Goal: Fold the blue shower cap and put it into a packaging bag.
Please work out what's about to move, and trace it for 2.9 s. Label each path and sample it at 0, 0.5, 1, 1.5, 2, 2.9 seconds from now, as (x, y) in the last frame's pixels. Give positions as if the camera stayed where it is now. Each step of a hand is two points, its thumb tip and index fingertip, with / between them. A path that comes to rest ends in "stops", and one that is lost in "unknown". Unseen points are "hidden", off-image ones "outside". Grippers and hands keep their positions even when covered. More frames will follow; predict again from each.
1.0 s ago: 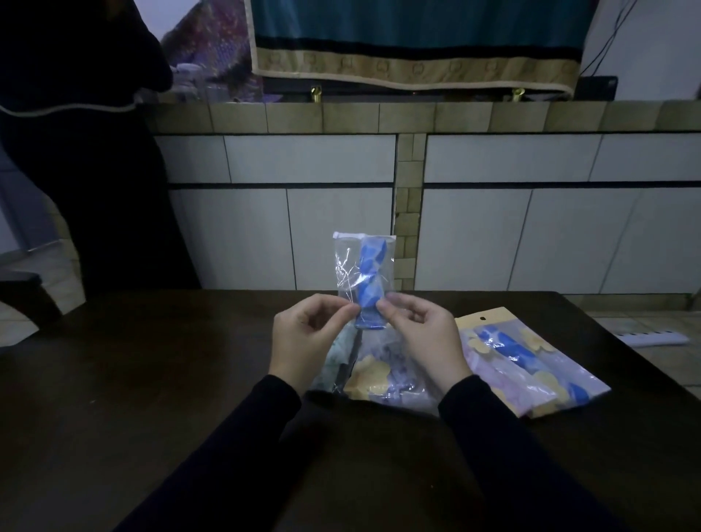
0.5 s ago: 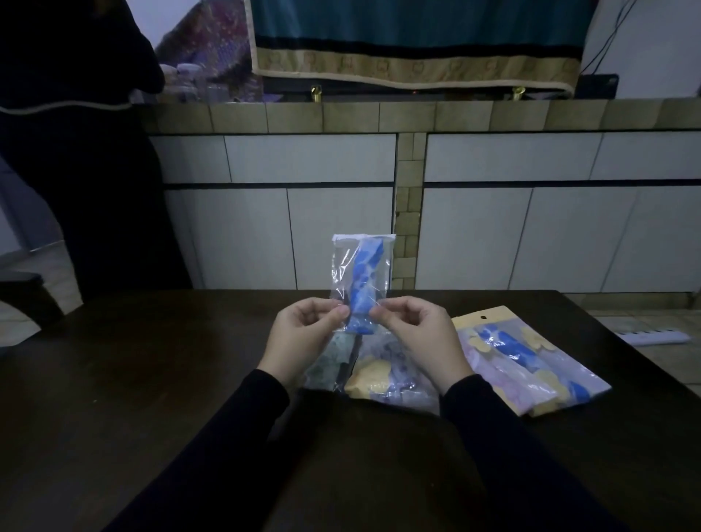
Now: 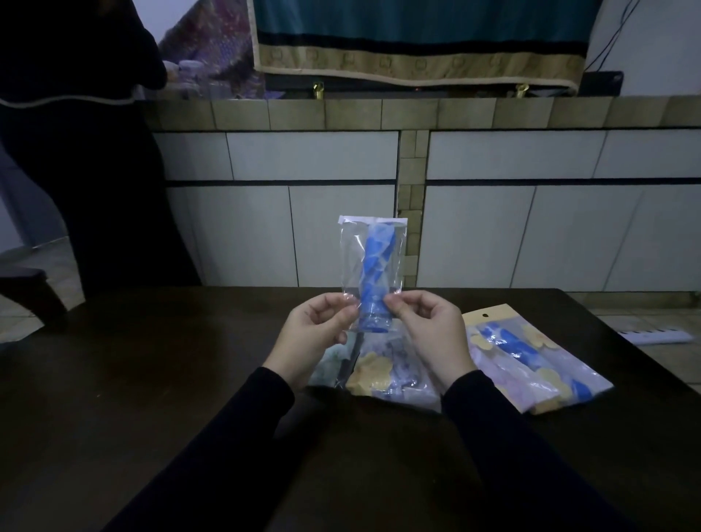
clear packet with blue shower cap: (372, 274) (336, 266) (373, 266) (316, 332) (323, 336) (285, 341)
packet with green shower cap: (334, 363) (334, 363) (334, 363) (334, 363) (363, 363) (336, 368)
yellow-topped floral packaging bag: (531, 360) (531, 360) (531, 360) (531, 360) (532, 371) (477, 372)
clear packet with blue shower cap: (525, 353) (525, 353) (525, 353) (525, 353) (535, 361) (480, 358)
packet with pink shower cap: (512, 378) (512, 378) (512, 378) (512, 378) (461, 357) (433, 370)
yellow-topped floral packaging bag: (392, 370) (392, 370) (392, 370) (392, 370) (392, 370) (375, 375)
packet with purple patterned shower cap: (407, 367) (407, 367) (407, 367) (407, 367) (407, 367) (377, 376)
left hand: (356, 314)/(358, 308) (342, 294)/(333, 303) (358, 301)/(351, 282) (307, 328)/(303, 329) (347, 341)/(332, 339) (347, 366)/(312, 341)
right hand: (384, 301)/(386, 299) (383, 294)/(397, 280) (375, 301)/(368, 302) (422, 332)/(416, 313) (446, 364)/(462, 333) (431, 358)/(439, 332)

